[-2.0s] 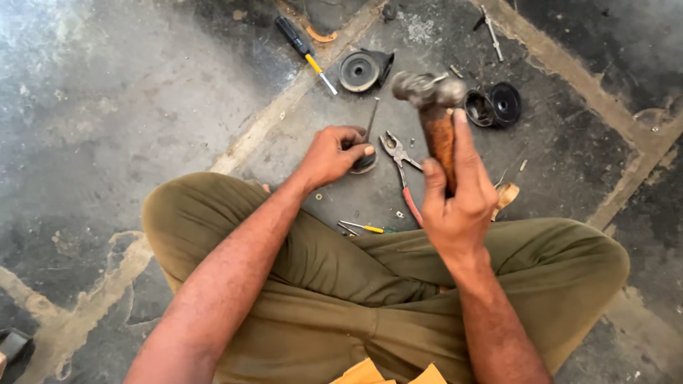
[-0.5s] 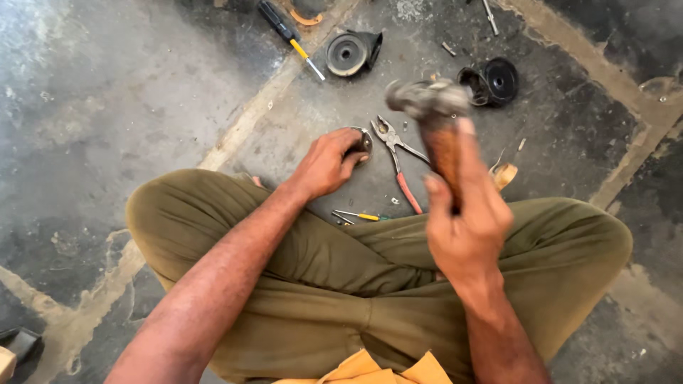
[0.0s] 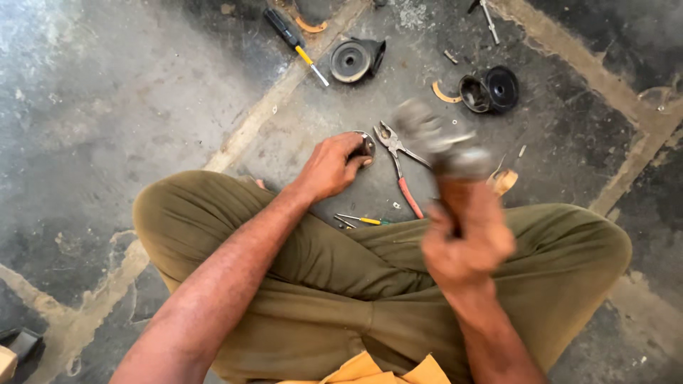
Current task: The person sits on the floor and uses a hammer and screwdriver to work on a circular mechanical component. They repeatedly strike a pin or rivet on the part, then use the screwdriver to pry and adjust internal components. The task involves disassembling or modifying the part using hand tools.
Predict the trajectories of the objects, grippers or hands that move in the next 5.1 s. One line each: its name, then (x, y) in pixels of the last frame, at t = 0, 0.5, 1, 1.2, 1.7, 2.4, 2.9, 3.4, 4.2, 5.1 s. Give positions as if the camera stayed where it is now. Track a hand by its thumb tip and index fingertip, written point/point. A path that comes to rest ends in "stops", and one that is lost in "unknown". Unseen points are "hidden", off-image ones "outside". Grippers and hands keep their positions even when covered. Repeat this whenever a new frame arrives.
ball-peen hammer with wooden handle: (454, 187) (403, 160) (416, 161) (426, 172) (425, 142) (451, 155) stops
round metal horn housing: (362, 148) (363, 151) (359, 143) (358, 144) (356, 147) (359, 153) (345, 122) (329, 124) (353, 123) (354, 145)
thin steel punch: (364, 138) (362, 135) (361, 132) (360, 132) (355, 169) (348, 219) (363, 224) stops
green and yellow screwdriver: (369, 221) (369, 221) (369, 221) (369, 221) (369, 221) (369, 221) hidden hidden (392, 158) (395, 157)
silver and brown diaphragm disc: hidden hidden hidden hidden hidden hidden (350, 119) (336, 123) hidden hidden
left hand: (365, 160)/(363, 152) (367, 158)/(365, 150) (362, 151)/(361, 145) (363, 154)/(356, 148) (360, 164)/(361, 131) (363, 165)/(355, 131) (329, 97)/(353, 111) (319, 104)/(330, 113) (348, 134)/(345, 130) (363, 157)/(345, 128)
right hand: (445, 192)/(476, 156) (401, 184)/(420, 139) (408, 183)/(427, 140) (421, 185)/(448, 143) (412, 146)/(417, 112) (355, 219)/(358, 197) (355, 231)/(346, 221) (382, 198)/(378, 186) (392, 148)/(396, 148) (391, 172)/(396, 156)

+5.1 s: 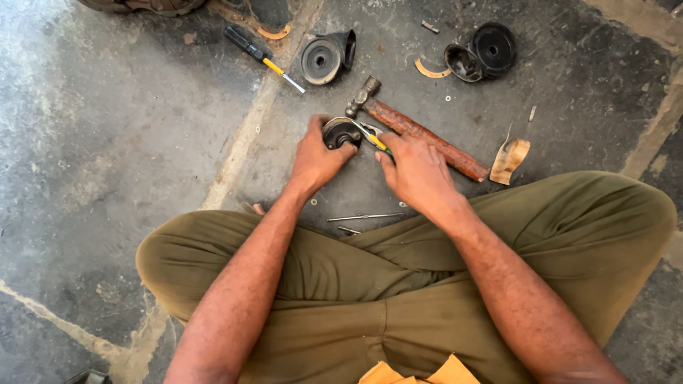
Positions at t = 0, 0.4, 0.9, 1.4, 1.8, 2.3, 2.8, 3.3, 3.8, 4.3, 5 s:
round metal horn housing: (341, 135) (343, 138) (345, 141) (348, 141) (347, 146) (348, 155) (331, 142) (316, 118) (316, 119) (316, 120) (332, 131)
green and yellow screwdriver: (377, 142) (369, 141) (369, 144) (371, 143) (392, 139) (397, 154) (393, 152) (377, 143) (360, 131) (357, 132) (378, 144)
left hand: (353, 146)/(329, 120) (357, 153)/(335, 125) (350, 152)/(337, 126) (349, 153)/(337, 130) (344, 161)/(338, 134) (361, 179)/(351, 136) (346, 158)/(335, 113) (340, 126)/(303, 79) (337, 125)/(301, 78) (338, 125)/(301, 78) (348, 144)/(333, 90)
right hand: (380, 157)/(383, 138) (374, 162)/(376, 140) (376, 165)/(378, 141) (381, 161)/(384, 143) (404, 143)/(401, 136) (404, 150)/(404, 159) (399, 144)/(398, 158) (384, 155)/(374, 129) (373, 155)/(363, 127) (372, 157)/(362, 130) (384, 150)/(382, 139)

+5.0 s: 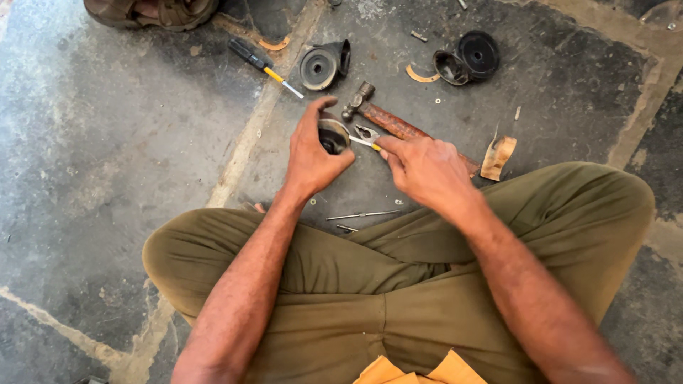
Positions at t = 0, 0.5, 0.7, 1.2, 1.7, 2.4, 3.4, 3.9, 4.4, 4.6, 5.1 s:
round metal horn housing: (332, 138) (343, 150) (344, 141) (340, 142) (346, 151) (337, 140) (340, 159) (340, 161) (336, 151) (341, 142) (346, 160)
green and yellow screwdriver: (376, 147) (373, 152) (369, 142) (362, 151) (366, 162) (365, 153) (365, 169) (361, 169) (364, 162) (366, 154) (384, 180)
silver and brown diaphragm disc: hidden hidden hidden (343, 136) (350, 146) (342, 135) (342, 156) (342, 157) (338, 146) (343, 136) hidden
left hand: (348, 150)/(332, 98) (363, 166)/(349, 109) (369, 148)/(335, 103) (357, 158)/(347, 124) (355, 169)/(346, 136) (357, 156)/(344, 125) (351, 175)/(330, 148) (350, 169)/(324, 142) (354, 162)/(322, 135) (350, 148)/(324, 122) (362, 169)/(334, 143)
right hand: (383, 155)/(380, 144) (373, 155)/(396, 177) (372, 147)/(387, 161) (371, 156)/(383, 164) (374, 164)/(388, 171) (372, 160)/(386, 163) (369, 173)/(379, 180) (364, 172)/(383, 181) (368, 171)/(385, 177) (366, 165)/(377, 181) (379, 183)/(391, 180)

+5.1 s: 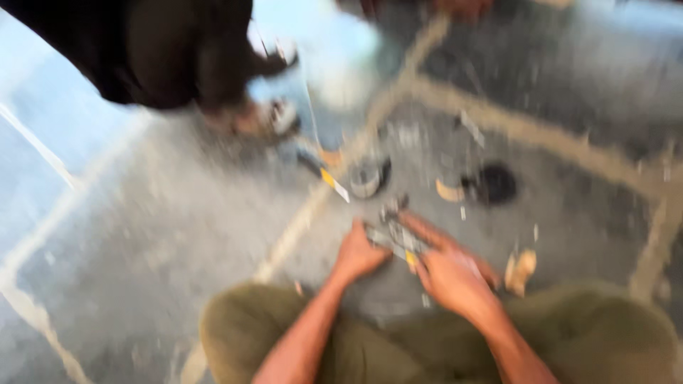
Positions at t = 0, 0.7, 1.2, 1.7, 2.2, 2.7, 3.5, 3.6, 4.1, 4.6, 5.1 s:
round metal horn housing: (377, 237) (352, 210) (355, 212) (360, 216) (365, 235) (361, 235) (362, 254) (363, 254) (362, 235) (381, 222) (389, 228)
green and yellow screwdriver: (411, 258) (399, 226) (397, 225) (393, 226) (397, 247) (398, 250) (388, 267) (386, 266) (415, 256) (412, 253) hidden
silver and brown diaphragm disc: hidden hidden hidden hidden hidden hidden (374, 251) (375, 251) (399, 240) stops
left hand: (391, 247)/(367, 221) (372, 212)/(354, 199) (373, 212)/(363, 214) (377, 217)/(369, 223) (373, 246)/(355, 220) (379, 253)/(355, 226) (358, 263)/(365, 238) (353, 264)/(367, 241) (366, 260)/(363, 213) (392, 254)/(385, 191) (399, 258)/(394, 193)
right hand: (406, 261)/(417, 259) (402, 240)/(407, 231) (402, 238)/(406, 228) (400, 240)/(404, 226) (402, 254)/(403, 249) (404, 263)/(407, 255) (395, 275)/(404, 272) (393, 275)/(401, 270) (420, 266)/(434, 265) (417, 236)/(417, 238) (403, 225)/(401, 222)

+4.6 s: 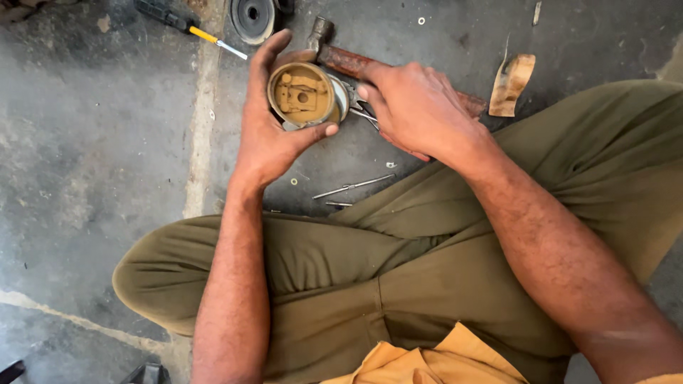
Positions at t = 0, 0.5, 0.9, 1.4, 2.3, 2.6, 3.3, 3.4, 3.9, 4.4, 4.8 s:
round metal horn housing: (301, 94) (318, 98) (317, 91) (317, 86) (326, 91) (308, 80) (307, 71) (309, 71) (315, 72) (313, 70) (310, 65)
green and yellow screwdriver: (368, 116) hidden hidden hidden hidden hidden (407, 120) stops
thin brown gasket ring: hidden hidden hidden hidden hidden (327, 80) outside outside outside stops
left hand: (338, 134)/(284, 35) (348, 136)/(296, 34) (344, 126)/(294, 37) (342, 119)/(293, 46) (346, 127)/(296, 42) (338, 112)/(271, 38) (337, 109)/(281, 33) (339, 110)/(285, 31) (340, 109)/(292, 33) (344, 105)/(288, 34) (340, 96)/(285, 31)
right hand: (365, 89)/(370, 88) (337, 83)/(336, 74) (340, 78)/(338, 66) (341, 70)/(340, 59) (347, 62)/(342, 48) (321, 102)/(326, 76) (411, 6)/outside (411, 17)/outside (396, 35)/outside (391, 37)/outside (390, 36)/outside

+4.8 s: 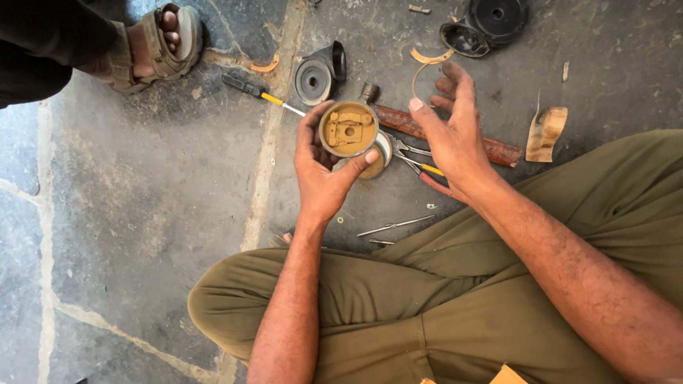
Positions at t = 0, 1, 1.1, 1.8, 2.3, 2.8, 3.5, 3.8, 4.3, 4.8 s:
ball-peen hammer with wooden handle: (418, 126) (418, 126) (418, 126) (418, 126) (402, 115) (385, 100) (329, 154) (306, 188) (298, 204) (305, 192)
round metal horn housing: (349, 129) (334, 167) (330, 165) (323, 164) stops
thin steel punch: (395, 225) (365, 234) (361, 230) (322, 179) (266, 186) (244, 193) (239, 204) stops
left hand: (373, 153)/(331, 105) (319, 186)/(321, 138) (313, 184)/(309, 136) (341, 169)/(344, 142) (304, 157)/(302, 149) (295, 154)/(291, 149) (301, 156)/(292, 150) (304, 158)/(294, 152) (304, 160)/(295, 147) (306, 156)/(298, 145)
right hand: (414, 106)/(447, 66) (392, 215)/(379, 207) (395, 210)/(381, 198) (361, 165)/(363, 144) (390, 138)/(392, 100) (394, 106)/(396, 79) (342, 179)/(337, 123) (330, 201)/(300, 151) (324, 216)/(293, 171) (331, 203)/(300, 161)

